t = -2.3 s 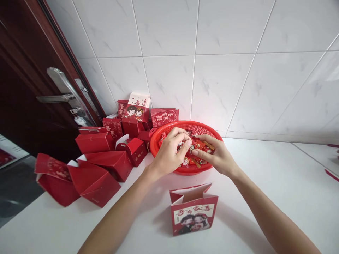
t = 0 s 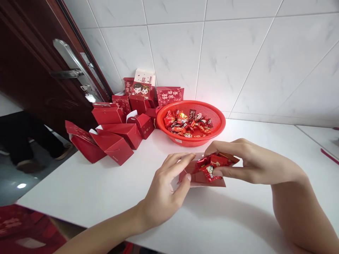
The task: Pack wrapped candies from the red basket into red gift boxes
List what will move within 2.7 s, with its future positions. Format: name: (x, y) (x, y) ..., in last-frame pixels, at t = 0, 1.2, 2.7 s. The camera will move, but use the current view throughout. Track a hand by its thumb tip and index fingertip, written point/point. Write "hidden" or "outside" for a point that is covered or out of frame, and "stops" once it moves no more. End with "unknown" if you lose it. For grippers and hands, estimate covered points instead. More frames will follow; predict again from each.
red gift box with cartoon wedding couple: (200, 176) (191, 161) (193, 177)
left hand: (187, 174)/(199, 153) (174, 142)/(183, 131) (189, 158)/(188, 141)
right hand: (214, 171)/(206, 170) (199, 153)/(195, 154) (205, 154)/(201, 147)

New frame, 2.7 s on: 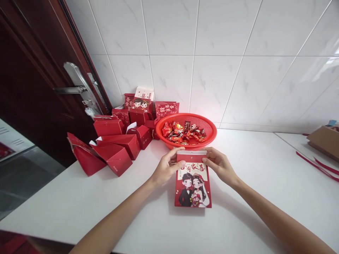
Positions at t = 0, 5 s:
red floral gift box: (85, 155) (59, 148)
left hand: (188, 163)/(186, 149) (57, 117)/(48, 122)
right hand: (202, 158)/(198, 153) (212, 196)/(206, 197)

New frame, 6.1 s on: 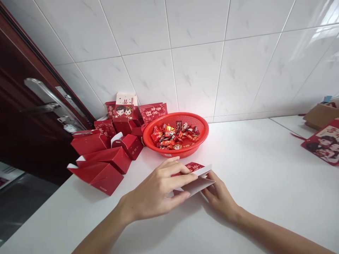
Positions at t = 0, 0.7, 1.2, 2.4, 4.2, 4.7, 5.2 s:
red floral gift box: (193, 179) (188, 175) (180, 164) (173, 177) stops
left hand: (188, 189)/(203, 181) (173, 178)/(195, 163) (162, 164)/(182, 149) (167, 153)/(167, 141) (174, 124)/(180, 124) (186, 141)/(188, 142) (179, 126)/(180, 128)
right hand: (201, 183)/(198, 180) (205, 177)/(203, 164) (199, 159)/(192, 155) (181, 126)/(179, 127) (189, 120)/(187, 119) stops

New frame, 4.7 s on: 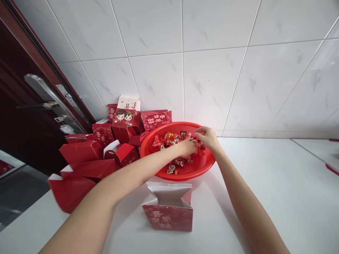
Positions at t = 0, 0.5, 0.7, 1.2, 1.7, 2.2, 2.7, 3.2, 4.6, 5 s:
small bunch of red and white wrapped candies: hidden hidden hidden hidden (180, 129) (190, 133) (191, 134) (198, 134) (199, 131) (195, 132)
left hand: (190, 156)/(192, 159) (184, 139)/(185, 141) (174, 132)/(177, 134) (178, 136)/(182, 136) (187, 134)/(181, 132) (192, 128)/(190, 131) (191, 131)/(191, 132) (181, 156)/(189, 154) (190, 137)/(188, 131) (193, 138)/(188, 130)
right hand: (197, 134)/(195, 132) (197, 134)/(195, 132) (197, 134)/(195, 132) (197, 134)/(195, 132) (192, 134)/(192, 133) (189, 135)/(193, 135) (190, 133)/(192, 133) (196, 132)/(199, 131) (197, 128)/(198, 128) (191, 138)/(193, 131)

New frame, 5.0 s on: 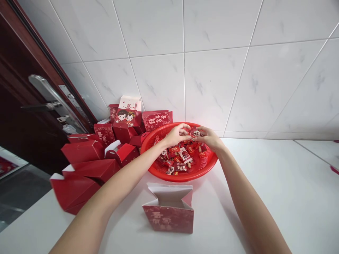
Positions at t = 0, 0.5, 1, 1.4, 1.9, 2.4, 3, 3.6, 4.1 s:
left hand: (194, 138)/(190, 130) (193, 135)/(189, 138) (193, 133)/(191, 136) (194, 137)/(193, 136) (193, 137)/(191, 135) (193, 133)/(192, 134) (194, 132)/(192, 133) (195, 139)/(192, 135) (181, 151)/(183, 151)

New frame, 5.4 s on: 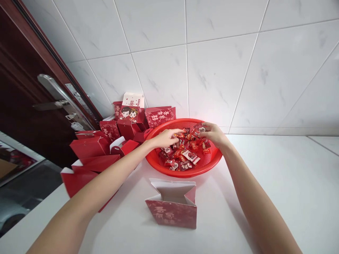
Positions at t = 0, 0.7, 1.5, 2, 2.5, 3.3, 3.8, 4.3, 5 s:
small bunch of red and white wrapped candies: (201, 130) (201, 130) (201, 129) (201, 129) (201, 129) (203, 126) (207, 124) stops
left hand: (178, 140)/(184, 134) (162, 137)/(172, 130) (177, 137)/(182, 132) (175, 132)/(177, 127) (170, 131)/(174, 122) (189, 142)/(193, 135) (185, 137)/(191, 128) (199, 139)/(195, 139) (181, 125)/(179, 129)
right hand: (199, 135)/(197, 128) (198, 135)/(197, 128) (198, 134)/(196, 128) (198, 134)/(197, 128) (199, 134)/(196, 128) (200, 130)/(200, 125) (203, 128)/(205, 123) stops

